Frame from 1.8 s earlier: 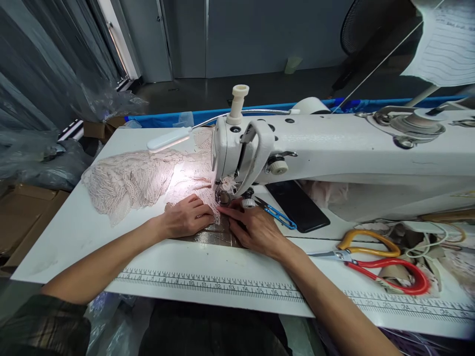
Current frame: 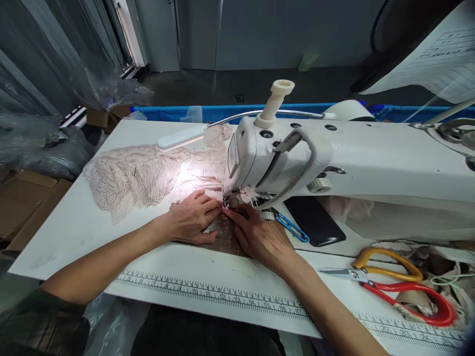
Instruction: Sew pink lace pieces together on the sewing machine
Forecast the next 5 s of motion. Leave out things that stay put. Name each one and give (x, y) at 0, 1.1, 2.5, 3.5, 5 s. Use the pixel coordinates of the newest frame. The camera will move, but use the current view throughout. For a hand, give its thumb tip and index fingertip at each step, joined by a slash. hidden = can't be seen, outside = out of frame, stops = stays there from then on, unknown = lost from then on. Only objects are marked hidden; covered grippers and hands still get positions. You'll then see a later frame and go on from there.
pink lace piece: (208, 198) (206, 184) hidden (212, 174) (212, 174)
pink lace piece: (131, 178) (131, 178) (131, 178) (137, 178) (208, 248)
right hand: (236, 223)/(224, 210) (249, 211)/(247, 215) (249, 212)/(242, 211) (244, 208)/(237, 200) (248, 231)/(257, 233)

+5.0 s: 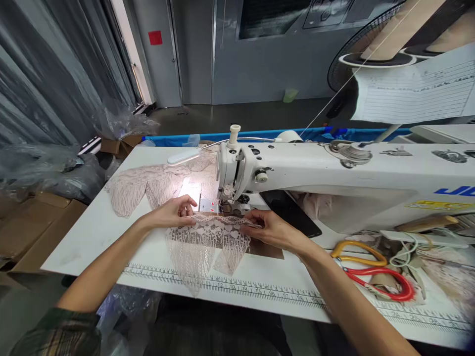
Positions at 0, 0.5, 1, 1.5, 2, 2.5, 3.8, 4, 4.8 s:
pink lace piece: (208, 243) (218, 249) (221, 244) (210, 249) (202, 251) (201, 244) (201, 247) stops
left hand: (198, 222)/(197, 210) (200, 231)/(202, 217) (208, 228)/(213, 218) (203, 211)/(213, 213) (202, 224)/(200, 207) (203, 220)/(198, 204) stops
right hand: (238, 225)/(247, 229) (245, 226)/(254, 234) (244, 217)/(252, 222) (218, 213)/(216, 215) (219, 281)/(217, 278) (207, 270)/(207, 276) (227, 228)/(216, 216) (229, 228)/(217, 216) (229, 232)/(215, 219)

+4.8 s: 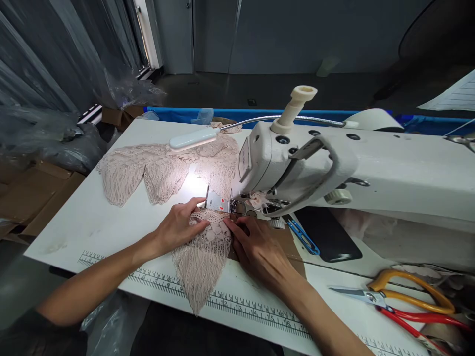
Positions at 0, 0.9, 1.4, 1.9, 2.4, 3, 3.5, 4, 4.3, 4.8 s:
pink lace piece: (203, 253) (202, 255) (202, 256) (201, 259) (205, 257) (207, 240) stops
left hand: (207, 219)/(207, 201) (207, 221)/(205, 199) (209, 221)/(207, 200) (217, 227)/(217, 223) (225, 236)/(228, 220) (223, 220)/(227, 209) stops
right hand: (240, 238)/(224, 219) (243, 243)/(225, 238) (243, 254)/(221, 248) (244, 254)/(222, 248) (242, 249)/(223, 243) (241, 238)/(226, 227) (242, 238)/(227, 226) (241, 237)/(225, 225) (240, 237)/(225, 226) (244, 235)/(228, 224)

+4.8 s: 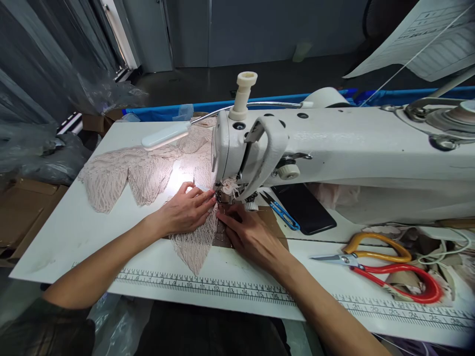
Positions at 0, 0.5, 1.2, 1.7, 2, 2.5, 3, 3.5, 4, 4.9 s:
pink lace piece: (195, 232) (196, 232) (195, 232) (196, 233) (196, 234) (201, 223) (200, 215) (197, 210) (197, 206) (199, 211)
left hand: (208, 211)/(215, 202) (210, 211)/(215, 203) (209, 211)/(215, 200) (210, 212)/(213, 202) (212, 215)/(214, 210) (215, 211)/(214, 200) (207, 193)/(209, 187) (206, 188)/(209, 178) (203, 238)/(200, 240) (198, 226)/(210, 228)
right hand: (230, 222)/(214, 215) (231, 224)/(215, 210) (227, 225)/(213, 214) (227, 225)/(213, 215) (228, 226)/(214, 214) (226, 217)/(215, 204) (226, 221)/(214, 207) (233, 217)/(220, 203) (233, 219)/(222, 210) (226, 238)/(212, 235)

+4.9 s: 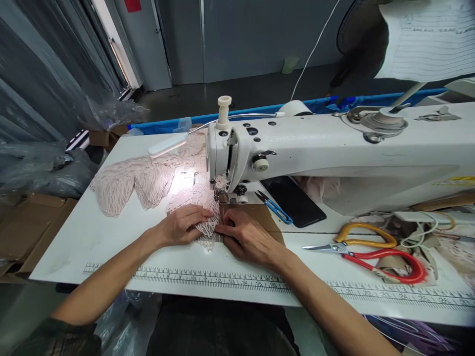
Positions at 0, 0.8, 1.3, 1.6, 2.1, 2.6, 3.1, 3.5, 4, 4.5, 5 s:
pink lace piece: (200, 211) (199, 207) (199, 207) (199, 207) (199, 205) (199, 199) (199, 194) stops
left hand: (199, 224)/(210, 224) (208, 230)/(215, 228) (206, 230)/(213, 230) (204, 230)/(206, 233) (206, 225)/(210, 225) (211, 220)/(212, 218) (209, 214)/(213, 212) (206, 199)/(206, 202) (210, 215)/(210, 217) (211, 215)/(211, 219) (212, 219)/(212, 220)
right hand: (226, 234)/(213, 232) (231, 210)/(220, 210) (229, 219)/(215, 216) (228, 218)/(215, 215) (230, 216)/(217, 208) (230, 217)/(216, 209) (233, 208)/(223, 201) (233, 211)/(223, 209) (227, 228)/(210, 225) (232, 213)/(219, 202) (230, 215)/(216, 205)

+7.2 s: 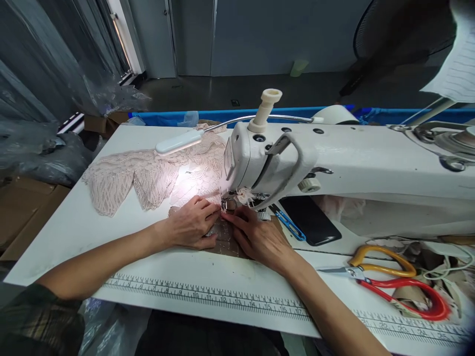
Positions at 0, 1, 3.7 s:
pink lace piece: (204, 196) (207, 187) (211, 172)
left hand: (218, 234)/(219, 217) (219, 232)/(219, 210) (99, 168)/(106, 170)
right hand: (235, 226)/(222, 214) (252, 204)/(248, 216) unknown

